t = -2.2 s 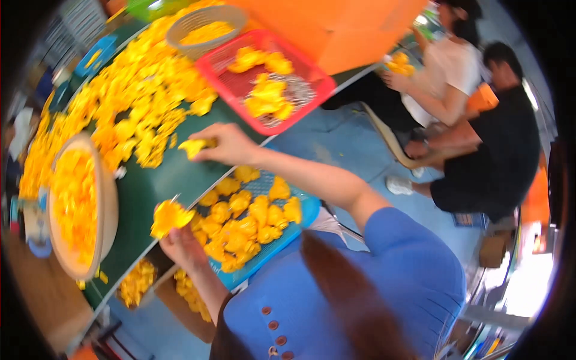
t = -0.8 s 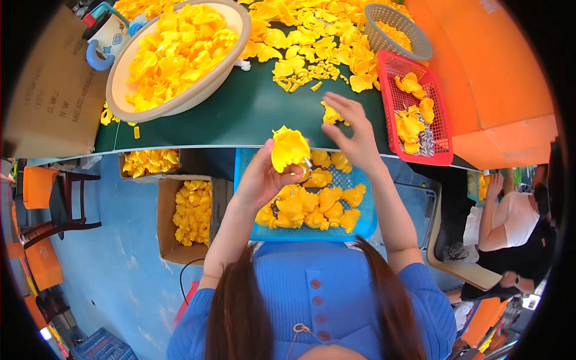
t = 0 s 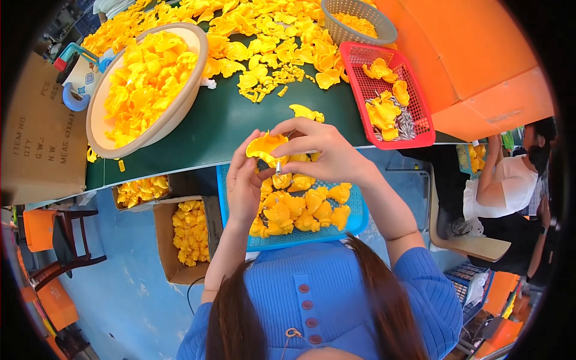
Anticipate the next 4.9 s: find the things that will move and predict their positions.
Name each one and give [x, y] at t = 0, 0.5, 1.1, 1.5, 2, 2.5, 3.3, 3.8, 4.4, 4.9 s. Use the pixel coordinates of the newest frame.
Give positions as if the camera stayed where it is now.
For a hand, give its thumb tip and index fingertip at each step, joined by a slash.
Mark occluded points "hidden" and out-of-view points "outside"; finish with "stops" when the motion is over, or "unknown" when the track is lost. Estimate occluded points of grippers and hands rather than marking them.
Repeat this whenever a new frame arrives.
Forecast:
yellow plastic toy body with metal pin: [267, 148] [262, 154] [253, 154] [258, 151] [252, 149] [245, 152] [253, 152] [257, 150] [262, 146] [265, 148]
yellow plastic toy shell: [307, 113] [307, 113] [307, 113] [307, 113] [307, 113] [298, 116] [299, 113] [302, 114] [275, 133] [274, 140]
left hand: [253, 158]/[254, 133] [278, 173]/[246, 133] [274, 168]/[238, 133] [279, 164]/[241, 131] [270, 158]/[239, 131] [259, 162]/[234, 139] [262, 162]/[242, 138] [266, 159]/[246, 134] [280, 163]/[258, 129] [282, 163]/[258, 128]
right hand: [287, 172]/[277, 157] [282, 169]/[267, 147] [275, 173]/[264, 144] [272, 176]/[273, 161] [269, 176]/[267, 160] [292, 131]/[299, 108] [293, 129]/[301, 107] [299, 128]/[308, 107] [279, 155]/[276, 120] [279, 158]/[272, 127]

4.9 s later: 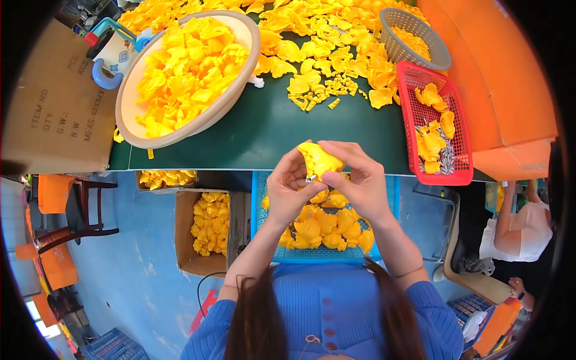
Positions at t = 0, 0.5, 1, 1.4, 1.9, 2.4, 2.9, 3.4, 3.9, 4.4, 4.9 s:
yellow plastic toy body with metal pin: [311, 165] [309, 168] [310, 168] [313, 168] [314, 168] [314, 174] [312, 171] [314, 188] [315, 201] [314, 177] [333, 203]
yellow plastic toy shell: [322, 158] [320, 162] [318, 160] [320, 160] [317, 157] [316, 164] [313, 161] [313, 182] [312, 194] [310, 169] [329, 195]
left hand: [326, 184]/[306, 141] [326, 187]/[303, 142] [327, 186]/[305, 140] [325, 184]/[307, 141] [318, 176]/[314, 149] [302, 179]/[316, 169] [310, 169]/[315, 148] [320, 205]/[310, 159] [316, 218]/[308, 167] [301, 184]/[309, 158] [335, 227]/[321, 175]
right hand: [325, 179]/[323, 146] [323, 181]/[320, 150] [323, 177]/[319, 149] [322, 177]/[319, 147] [334, 168]/[323, 147] [336, 174]/[326, 154] [329, 179]/[327, 152] [329, 200]/[327, 171] [339, 202]/[336, 183] [325, 197]/[320, 172] [346, 205]/[340, 173]

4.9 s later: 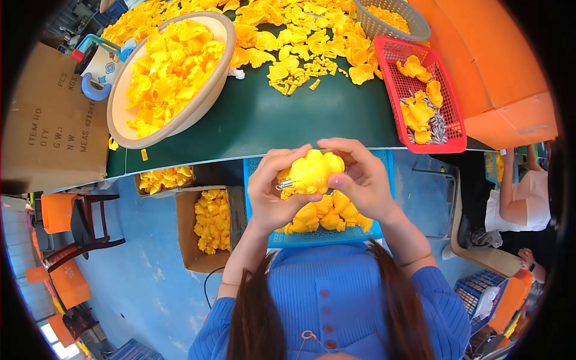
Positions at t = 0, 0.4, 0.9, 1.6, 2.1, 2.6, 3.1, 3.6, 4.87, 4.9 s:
yellow plastic toy body with metal pin: [311, 172] [315, 167] [302, 166] [328, 194] stops
left hand: [324, 201]/[303, 150] [322, 184]/[308, 153] [310, 180]/[298, 157] [326, 194]/[316, 173] [227, 299]/[187, 269] unknown
right hand: [331, 177]/[321, 147] [320, 173]/[314, 143] [318, 174]/[310, 152] [391, 164]/[361, 154] unknown

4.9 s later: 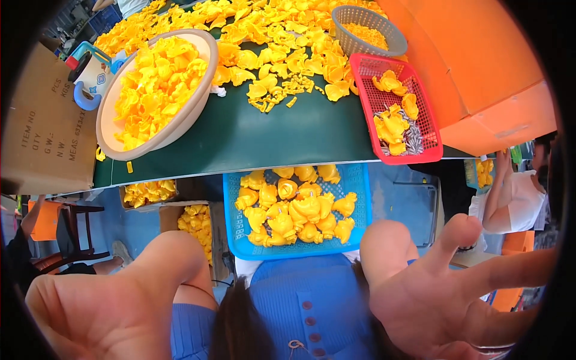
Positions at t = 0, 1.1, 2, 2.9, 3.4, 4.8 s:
yellow plastic toy shell: hidden hidden [254, 62] [257, 178] [271, 179] [287, 169]
small yellow plastic peg: [291, 102] [291, 102] [291, 102] [295, 114] [319, 155] hidden

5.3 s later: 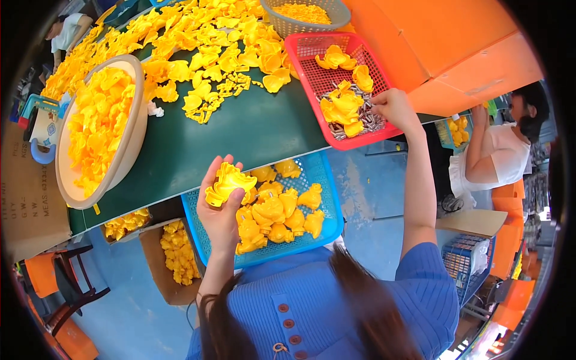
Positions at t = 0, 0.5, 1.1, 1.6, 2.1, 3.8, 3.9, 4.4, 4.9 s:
yellow plastic toy shell: [229, 184] [235, 184] [250, 191] [248, 195] [233, 185] [226, 182] [224, 182] [230, 189] [225, 190]
small metal pin: [371, 103] [364, 91] [264, 169] [267, 177] [257, 180] [250, 185] [249, 185] [256, 185] hidden
curved yellow plastic toy shell: [331, 58] [331, 58] [331, 58] [331, 58] [331, 58] [328, 55] [321, 56] [226, 164] [224, 179]
left hand: [240, 187]/[219, 160] [249, 194]/[229, 163] [264, 210]/[242, 165] [248, 209]/[245, 166] [215, 192]/[229, 167] [235, 212]/[204, 158] [235, 212]/[204, 158] [261, 216]/[201, 169] [259, 218]/[200, 169]
right hand: [375, 114]/[372, 105] [371, 103]/[361, 95] [276, 174]/[264, 166] [278, 177]/[272, 175] [267, 185]/[263, 180] [322, 54]/[324, 49] [321, 52]/[322, 48] [244, 155]/[236, 147] [238, 165]/[233, 162]

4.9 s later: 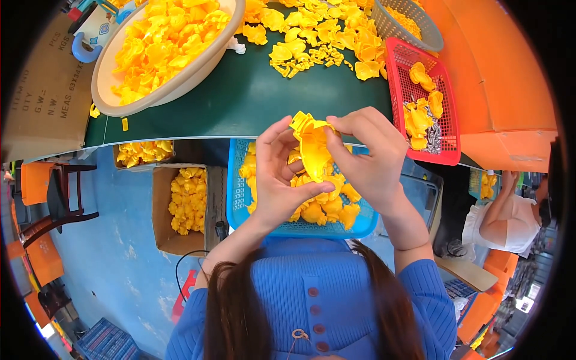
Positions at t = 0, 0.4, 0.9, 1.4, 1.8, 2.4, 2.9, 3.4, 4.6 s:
yellow plastic toy shell: [311, 148] [313, 147] [313, 143] [311, 140] [307, 143] [271, 148] [216, 147] [221, 148] [271, 120]
small metal pin: hidden hidden hidden [332, 157] [321, 164] [289, 168] [230, 170] [231, 173] [270, 143]
curved yellow plastic toy shell: [322, 137] [322, 137] [318, 139] [314, 138] [307, 142] [268, 144] [204, 142] [215, 144] [288, 119]
left hand: [335, 189]/[289, 117] [336, 184]/[292, 116] [334, 177]/[296, 116] [318, 168]/[294, 115] [312, 176]/[303, 138] [296, 161]/[268, 139] [241, 158]/[200, 142] [245, 164]/[208, 143] [291, 145]/[256, 100]
right hand: [336, 130]/[337, 124] [335, 133]/[339, 129] [336, 128]/[339, 126] [327, 132]/[332, 129] [323, 135]/[326, 131] [289, 140]/[293, 138] [158, 51]/[163, 45] [144, 31]/[145, 29] [314, 131]/[314, 105]

